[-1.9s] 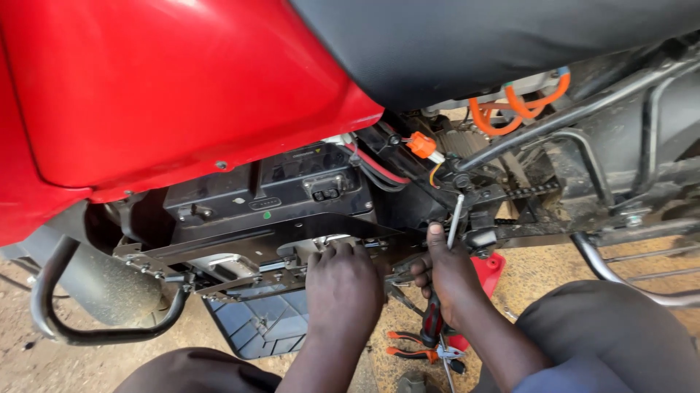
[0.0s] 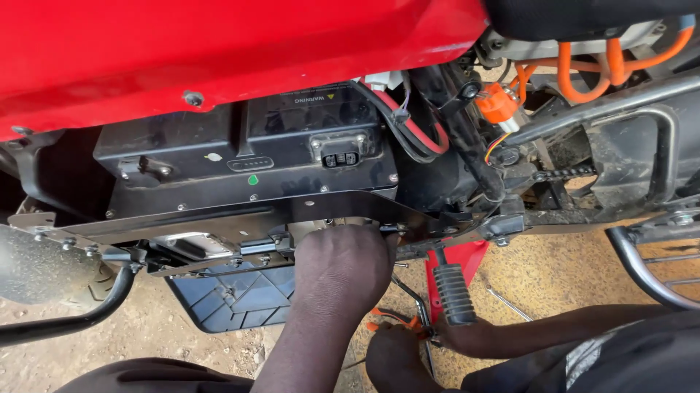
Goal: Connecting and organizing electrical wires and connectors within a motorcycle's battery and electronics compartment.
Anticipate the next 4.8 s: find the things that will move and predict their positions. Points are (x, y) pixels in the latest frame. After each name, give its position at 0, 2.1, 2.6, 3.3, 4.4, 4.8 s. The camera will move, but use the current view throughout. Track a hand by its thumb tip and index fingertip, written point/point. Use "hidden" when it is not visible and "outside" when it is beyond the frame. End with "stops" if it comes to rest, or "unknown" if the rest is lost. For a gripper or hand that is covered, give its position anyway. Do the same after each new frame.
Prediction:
orange-handled pliers: hidden (405, 322) (440, 342) hidden hidden hidden
left hand: (392, 244)/(365, 254) (396, 239)/(371, 252) (401, 231)/(376, 255) (397, 242)/(376, 256) (377, 246)/(374, 259) (385, 245)/(368, 253)

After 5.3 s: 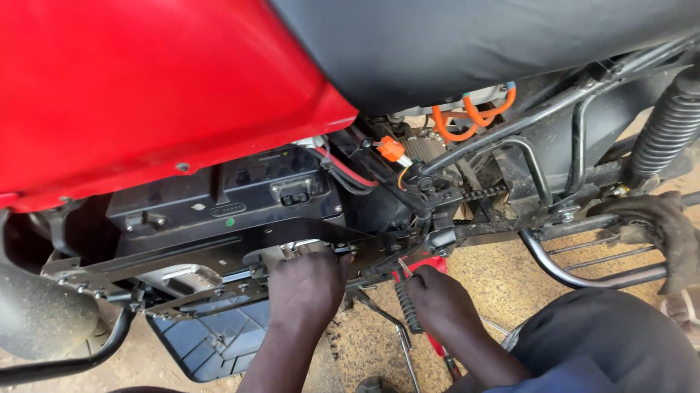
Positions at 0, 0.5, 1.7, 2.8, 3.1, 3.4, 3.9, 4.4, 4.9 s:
left hand: (350, 259)/(327, 282) (347, 259)/(325, 271) (348, 260)/(327, 273) (346, 260)/(330, 280) (344, 274)/(329, 277) (344, 273)/(329, 267) (232, 276)/(203, 308) (246, 269)/(226, 300) (249, 252)/(227, 290)
right hand: (414, 279)/(425, 297) (405, 283)/(413, 261) (409, 249)/(393, 279) (388, 258)/(397, 276) (391, 249)/(394, 220) (385, 244)/(387, 230) (371, 240)/(374, 222) (371, 240)/(372, 231) (347, 234)/(360, 229)

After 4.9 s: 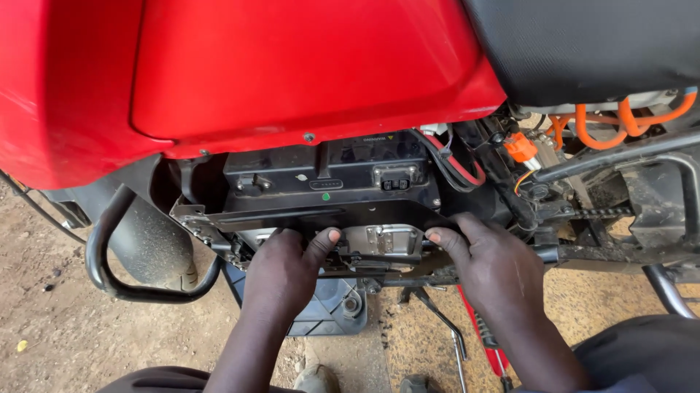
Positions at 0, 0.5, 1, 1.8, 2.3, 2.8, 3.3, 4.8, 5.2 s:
left hand: (338, 228)/(307, 259) (341, 235)/(309, 258) (334, 259)/(304, 259) (330, 258)/(303, 256) (332, 257)/(303, 257) (333, 257)/(305, 258) (334, 255)/(304, 261) (334, 261)/(307, 256) (334, 262)/(297, 240)
right hand: (436, 229)/(446, 226) (434, 242)/(442, 228) (465, 244)/(470, 227) (419, 274)/(432, 273) (417, 263)/(425, 272) (423, 270)/(419, 268) (407, 271)/(421, 285) (397, 282)/(382, 270) (385, 267)/(386, 272)

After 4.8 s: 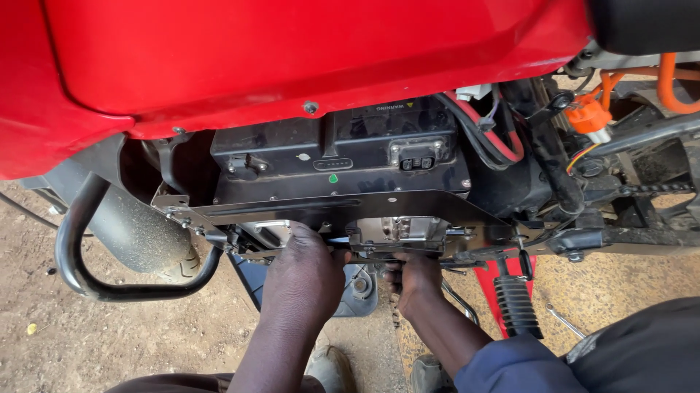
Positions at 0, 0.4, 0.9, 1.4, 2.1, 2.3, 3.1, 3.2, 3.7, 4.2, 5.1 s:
black metal battery side plate: (337, 218) (339, 217) (328, 207) (318, 202) (329, 216) stops
small ring spanner: (524, 259) (524, 259) (524, 259) (524, 259) (520, 253) (519, 253) (514, 249) (514, 248) (517, 252) (518, 257) (518, 249)
left hand: (345, 252)/(315, 246) (345, 254)/(303, 229) (346, 246)/(306, 230) (336, 249)/(297, 235) (337, 300)/(305, 234) (341, 303)/(307, 234) (345, 304)/(320, 285) (344, 302)/(319, 284) (347, 297)/(323, 282) (354, 311)/(335, 279) (357, 315)/(338, 289)
right hand: (412, 267)/(396, 255) (399, 253)/(400, 257) outside (606, 252)/(595, 250) (515, 270)/(523, 284) (512, 268)/(521, 279) (509, 254)/(504, 272) (510, 259)/(508, 269) (507, 258)/(512, 278) (533, 237)/(521, 256) (513, 253)/(512, 288)

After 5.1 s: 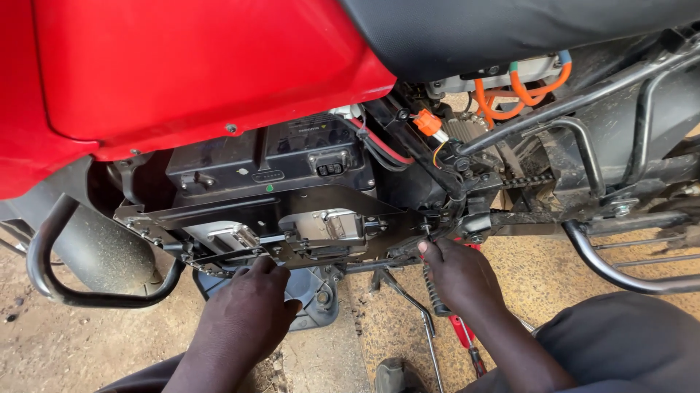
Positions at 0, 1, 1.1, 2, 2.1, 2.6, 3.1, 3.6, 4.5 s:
black metal battery side plate: (271, 223) (273, 222) (272, 222) (272, 221) (276, 217) (290, 215) (295, 226) (295, 228) (293, 222)
left hand: (297, 305)/(282, 284) (294, 302)/(279, 284) (294, 302)/(279, 283) (291, 259)/(290, 240) (284, 229)/(273, 238) (290, 200)/(257, 203) (245, 134)/(246, 170) (264, 142)/(265, 173) (265, 171)/(263, 185)
right hand: (424, 240)/(431, 271) (422, 228)/(413, 200) (418, 220)/(413, 204) (398, 242)/(401, 196) (397, 242)/(402, 198) (408, 214)/(408, 218) (382, 266)/(389, 250) (397, 235)/(391, 230) (389, 250)/(385, 265)

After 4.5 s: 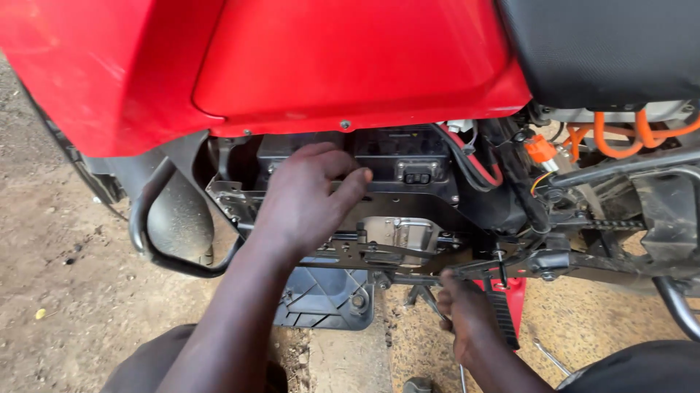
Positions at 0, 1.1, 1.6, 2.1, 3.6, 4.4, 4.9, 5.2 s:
black metal battery side plate: (352, 224) (369, 210) (385, 208) (383, 209) (343, 222) (342, 216) (355, 223) (358, 224)
left hand: (366, 173)/(356, 185) (324, 260)/(321, 251) (328, 247)/(318, 258) (323, 248)/(316, 257) (325, 205)/(324, 260) (350, 223)/(320, 247) (355, 226)/(334, 181) (358, 234)/(336, 180)
right hand: (447, 270)/(439, 284) (205, 174)/(265, 155) (214, 200)/(260, 169) (217, 193)/(245, 172) (419, 373)/(427, 368) (370, 319)/(379, 294) (349, 261)/(350, 268) (352, 257)/(359, 283)

